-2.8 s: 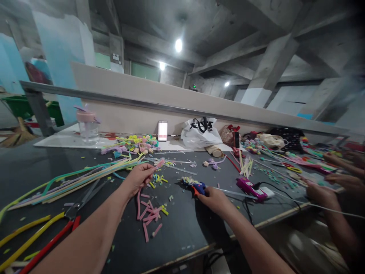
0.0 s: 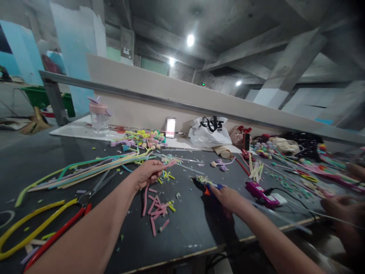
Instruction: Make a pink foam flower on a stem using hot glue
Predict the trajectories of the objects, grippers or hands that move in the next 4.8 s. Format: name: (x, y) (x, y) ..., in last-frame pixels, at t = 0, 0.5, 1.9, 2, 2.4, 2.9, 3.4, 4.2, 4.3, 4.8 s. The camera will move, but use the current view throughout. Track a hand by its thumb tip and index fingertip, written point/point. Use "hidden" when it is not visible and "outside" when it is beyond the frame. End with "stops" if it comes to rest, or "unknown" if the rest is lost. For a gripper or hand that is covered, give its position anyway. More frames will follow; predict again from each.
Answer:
pink stem with flower head: (163, 168) (161, 164) (167, 171) (167, 171) (168, 173) stops
left hand: (168, 167)/(164, 169) (165, 164)/(162, 167) (171, 170)/(167, 173) (171, 170)/(167, 173) (172, 172)/(168, 175) stops
right hand: (208, 185)/(217, 194) (159, 199)/(158, 198) (183, 168)/(182, 169) (182, 169)/(181, 170) (179, 170)/(177, 171) (183, 169)/(181, 170) stops

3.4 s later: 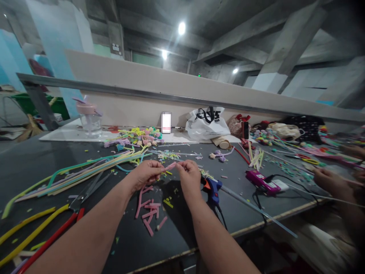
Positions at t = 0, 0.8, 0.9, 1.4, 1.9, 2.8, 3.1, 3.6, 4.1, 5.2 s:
pink stem with flower head: (163, 170) (163, 172) (163, 172) (164, 172) (163, 171) (165, 167) (167, 167) (150, 149) (159, 160) (165, 168)
short pink foam piece: (173, 166) (172, 169) (172, 169) (173, 168) (172, 167) (170, 148) (170, 150) (157, 140) (166, 156) (173, 165)
left hand: (167, 169)/(164, 172) (167, 171)/(166, 173) (167, 171)/(166, 173) (167, 171)/(165, 173) (167, 169)/(165, 172) (169, 161)/(169, 163) (170, 162)/(168, 165) (155, 149)/(150, 153) (162, 163)/(158, 167) (167, 170)/(163, 174)
right hand: (178, 164)/(177, 167) (177, 165)/(176, 167) (177, 166)/(176, 167) (179, 164)/(177, 166) (177, 163)/(176, 163) (163, 172)/(159, 178) (164, 175)/(160, 182) (166, 168)/(160, 172) (195, 170)/(192, 164) (203, 191)/(199, 187)

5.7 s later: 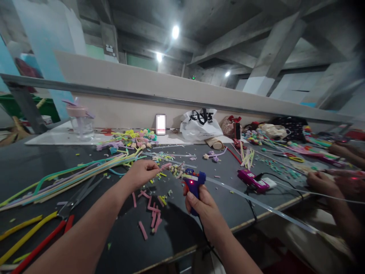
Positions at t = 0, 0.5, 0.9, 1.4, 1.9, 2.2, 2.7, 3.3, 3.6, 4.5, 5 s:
blue hot glue gun: (194, 183) (200, 183) stops
short pink foam piece: hidden hidden hidden hidden hidden hidden (169, 179) (164, 169) stops

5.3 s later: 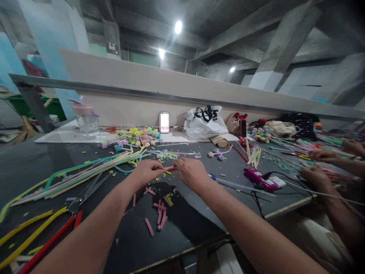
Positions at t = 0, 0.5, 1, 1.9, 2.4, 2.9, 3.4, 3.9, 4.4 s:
pink stem with flower head: (163, 170) (163, 170) (163, 170) (161, 168) (157, 166) (158, 167) (158, 166) (162, 168) (162, 168)
blue hot glue gun: (213, 177) (213, 177) (213, 177) (213, 177) (213, 177) (210, 180) (209, 179) (200, 182) (198, 180)
short pink foam piece: (170, 168) (170, 169) (170, 168) (169, 165) (165, 161) (166, 163) (166, 162) (170, 165) (170, 165)
short pink foam piece: (171, 168) (171, 168) (170, 167) (170, 164) (165, 159) (166, 162) (166, 161) (170, 164) (170, 164)
left hand: (164, 171)/(164, 175) (164, 171)/(164, 174) (163, 171)/(163, 175) (163, 168)/(161, 173) (162, 163)/(158, 170) (164, 165)/(157, 172) (163, 164)/(158, 171) (164, 167)/(160, 172) (164, 167)/(161, 173)
right hand: (179, 168)/(176, 168) (180, 169)/(176, 169) (178, 167)/(175, 166) (179, 171)/(171, 165) (198, 182)/(191, 178) (207, 186)/(211, 182) (209, 186)/(204, 179) (197, 186)/(192, 187) (193, 186)/(190, 187)

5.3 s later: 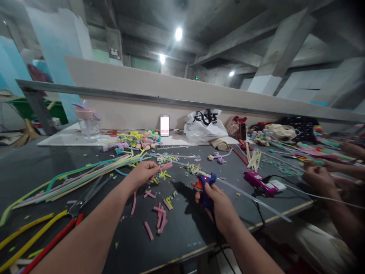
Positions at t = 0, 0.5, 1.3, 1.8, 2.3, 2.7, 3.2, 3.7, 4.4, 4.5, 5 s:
pink stem with flower head: (159, 169) (157, 169) (158, 168) (162, 173) (163, 175) (163, 175) (163, 176) (163, 176) (162, 166) (162, 162) (166, 163)
short pink foam piece: (167, 166) (165, 165) (165, 165) (169, 171) (170, 174) (170, 175) (170, 176) (170, 176) (172, 164) (172, 159) (177, 164)
short pink foam piece: (168, 165) (165, 165) (166, 164) (170, 170) (170, 173) (170, 175) (170, 175) (171, 175) (173, 163) (172, 159) (177, 163)
short pink foam piece: (151, 195) (151, 195) (163, 182) (170, 175) (170, 175) (170, 176) (170, 177) (171, 177) (173, 165) (172, 161) (177, 165)
left hand: (162, 167)/(159, 174) (160, 167)/(157, 174) (160, 168)/(157, 174) (163, 172)/(159, 178) (164, 174)/(161, 179) (164, 175)/(162, 181) (165, 175)/(162, 182) (165, 176)/(161, 182) (164, 166)/(161, 172) (163, 163)/(161, 169) (165, 168)/(166, 167)
right hand: (204, 182)/(197, 184) (210, 179)/(211, 191) (164, 182)/(159, 183) (175, 175)/(174, 176) (176, 175)/(174, 177) (176, 176)/(174, 178) (176, 177)/(175, 178) (177, 176)/(176, 178) (186, 170)/(183, 172) (185, 171)/(183, 173) (192, 167)/(189, 167)

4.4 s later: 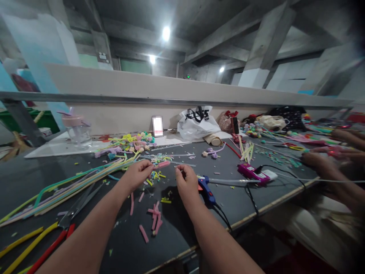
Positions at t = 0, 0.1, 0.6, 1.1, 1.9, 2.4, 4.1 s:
blue hot glue gun: (204, 186) (204, 186) (204, 186) (204, 186) (204, 186) (204, 186) (187, 176)
short pink foam piece: hidden hidden hidden hidden (157, 227) (170, 236) (170, 236)
right hand: (178, 169)/(176, 171) (177, 170)/(175, 172) (184, 165)/(181, 165) (182, 167)/(179, 166) (156, 209)/(154, 212) (172, 198)/(168, 197) (183, 187)/(180, 181)

